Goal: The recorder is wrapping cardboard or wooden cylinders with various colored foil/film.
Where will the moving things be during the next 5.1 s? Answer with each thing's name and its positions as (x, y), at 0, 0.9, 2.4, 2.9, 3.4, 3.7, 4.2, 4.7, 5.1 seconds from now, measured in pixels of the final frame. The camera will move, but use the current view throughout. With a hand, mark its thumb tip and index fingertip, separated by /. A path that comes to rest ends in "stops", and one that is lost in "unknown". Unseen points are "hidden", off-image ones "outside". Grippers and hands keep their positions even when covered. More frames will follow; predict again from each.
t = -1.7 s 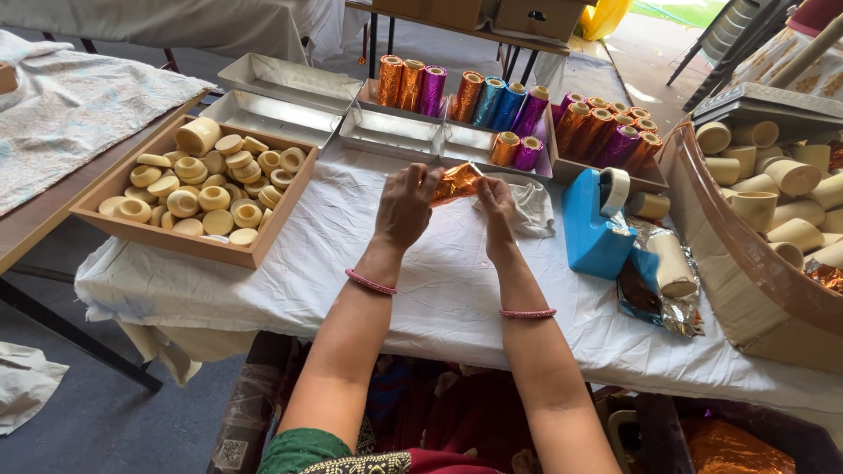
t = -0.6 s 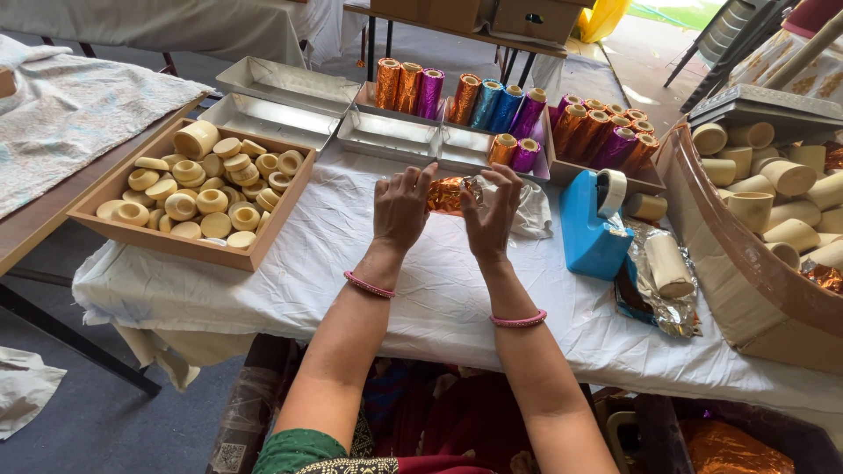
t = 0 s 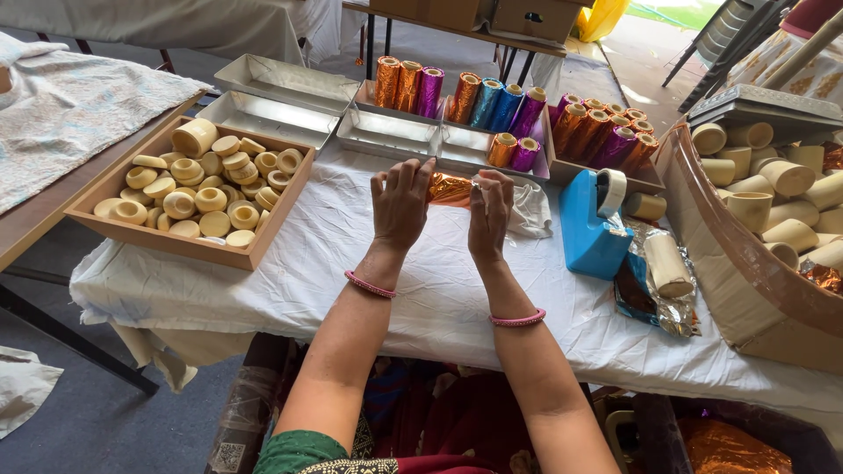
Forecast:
orange foil-wrapped cylinder: (449, 190) (438, 208) (435, 203) (426, 192) (425, 199) stops
left hand: (431, 183)/(431, 158) (411, 198)/(428, 172) (437, 213)/(434, 184) (440, 207)/(419, 170) (438, 210)/(428, 195) stops
right hand: (475, 185)/(473, 183) (453, 204)/(454, 195) (428, 214)/(433, 204) (431, 208)/(442, 196) (434, 210)/(436, 196) (438, 208)/(434, 197) (438, 209)/(450, 179) (429, 211)/(431, 172) (431, 213)/(438, 172)

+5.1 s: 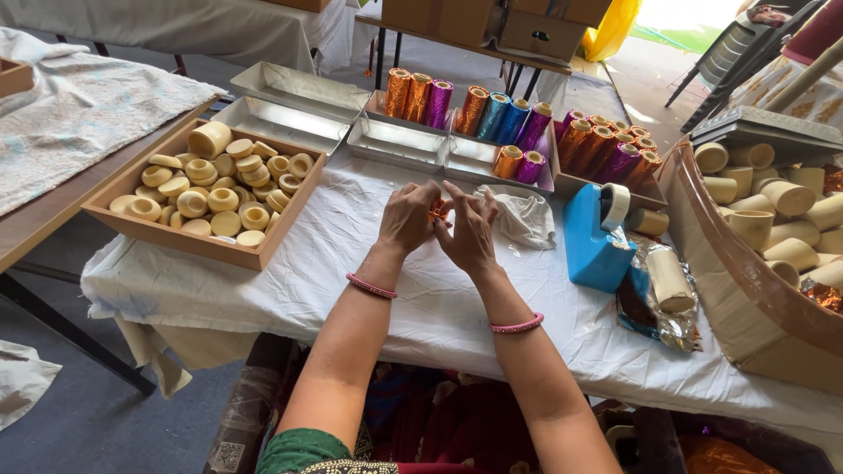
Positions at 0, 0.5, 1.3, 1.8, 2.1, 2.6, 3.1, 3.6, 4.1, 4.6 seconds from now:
left hand: (444, 216)/(436, 204) (437, 207)/(429, 184) (434, 208)/(434, 172) (432, 212)/(438, 179) (443, 221)/(439, 177) (435, 214)/(440, 171) stops
right hand: (438, 221)/(446, 182) (430, 216)/(436, 182) (434, 215)/(434, 190) (435, 217)/(435, 188) (432, 218)/(438, 192) (437, 219)/(439, 199) (438, 221)/(438, 201) (437, 220)/(438, 203) (435, 217)/(434, 200) (432, 217)/(431, 193)

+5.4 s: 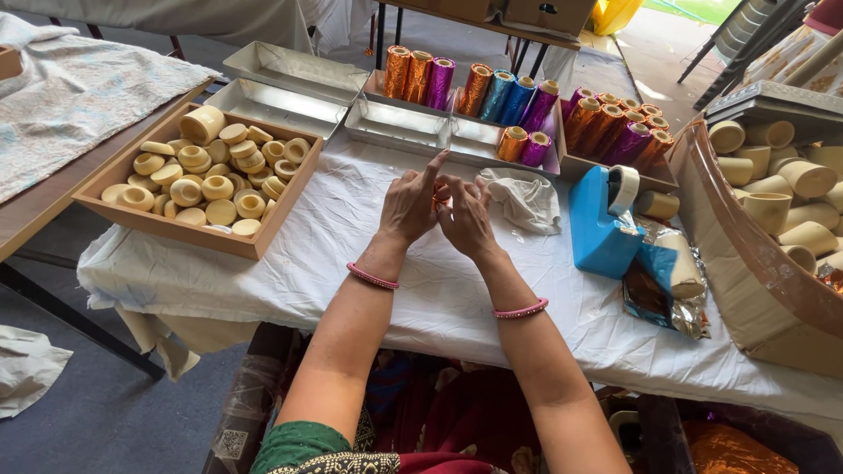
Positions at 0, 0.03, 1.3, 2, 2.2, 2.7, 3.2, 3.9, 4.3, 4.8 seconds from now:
round wooden lid: hidden hidden hidden hidden hidden hidden hidden hidden (418, 162) (433, 186)
left hand: (444, 196)/(444, 149) (443, 196)/(442, 149) (436, 200)/(442, 156) (443, 203)/(442, 160) (443, 201)/(443, 154) (438, 202)/(440, 149) (407, 186)/(399, 136) (231, 194)/(221, 176) (421, 172)/(420, 152) (441, 197)/(444, 182)
right hand: (443, 208)/(438, 178) (442, 208)/(438, 177) (438, 205)/(438, 176) (438, 207)/(443, 175) (439, 205)/(445, 178) (438, 206)/(453, 173) (437, 200)/(457, 174) (440, 199)/(456, 174) (443, 196)/(459, 173) (450, 192)/(463, 172)

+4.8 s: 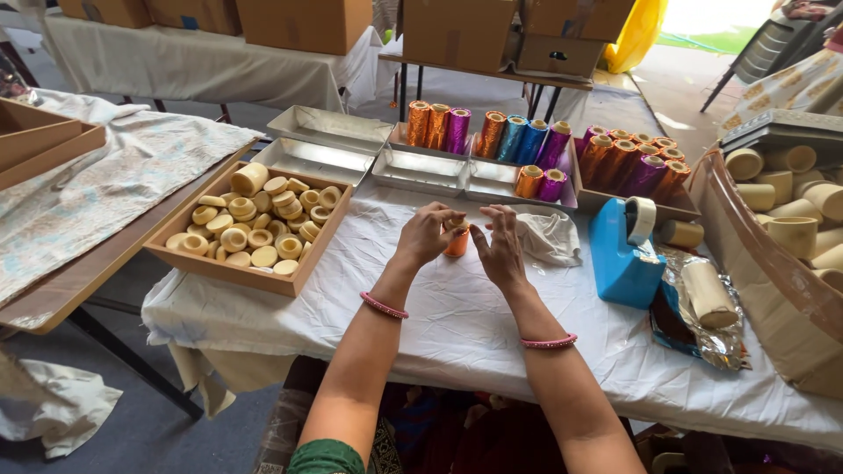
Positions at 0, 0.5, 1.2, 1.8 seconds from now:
left hand: (462, 232)/(464, 218) (459, 218)/(457, 209) (220, 227)/(221, 228) (467, 217)/(462, 210)

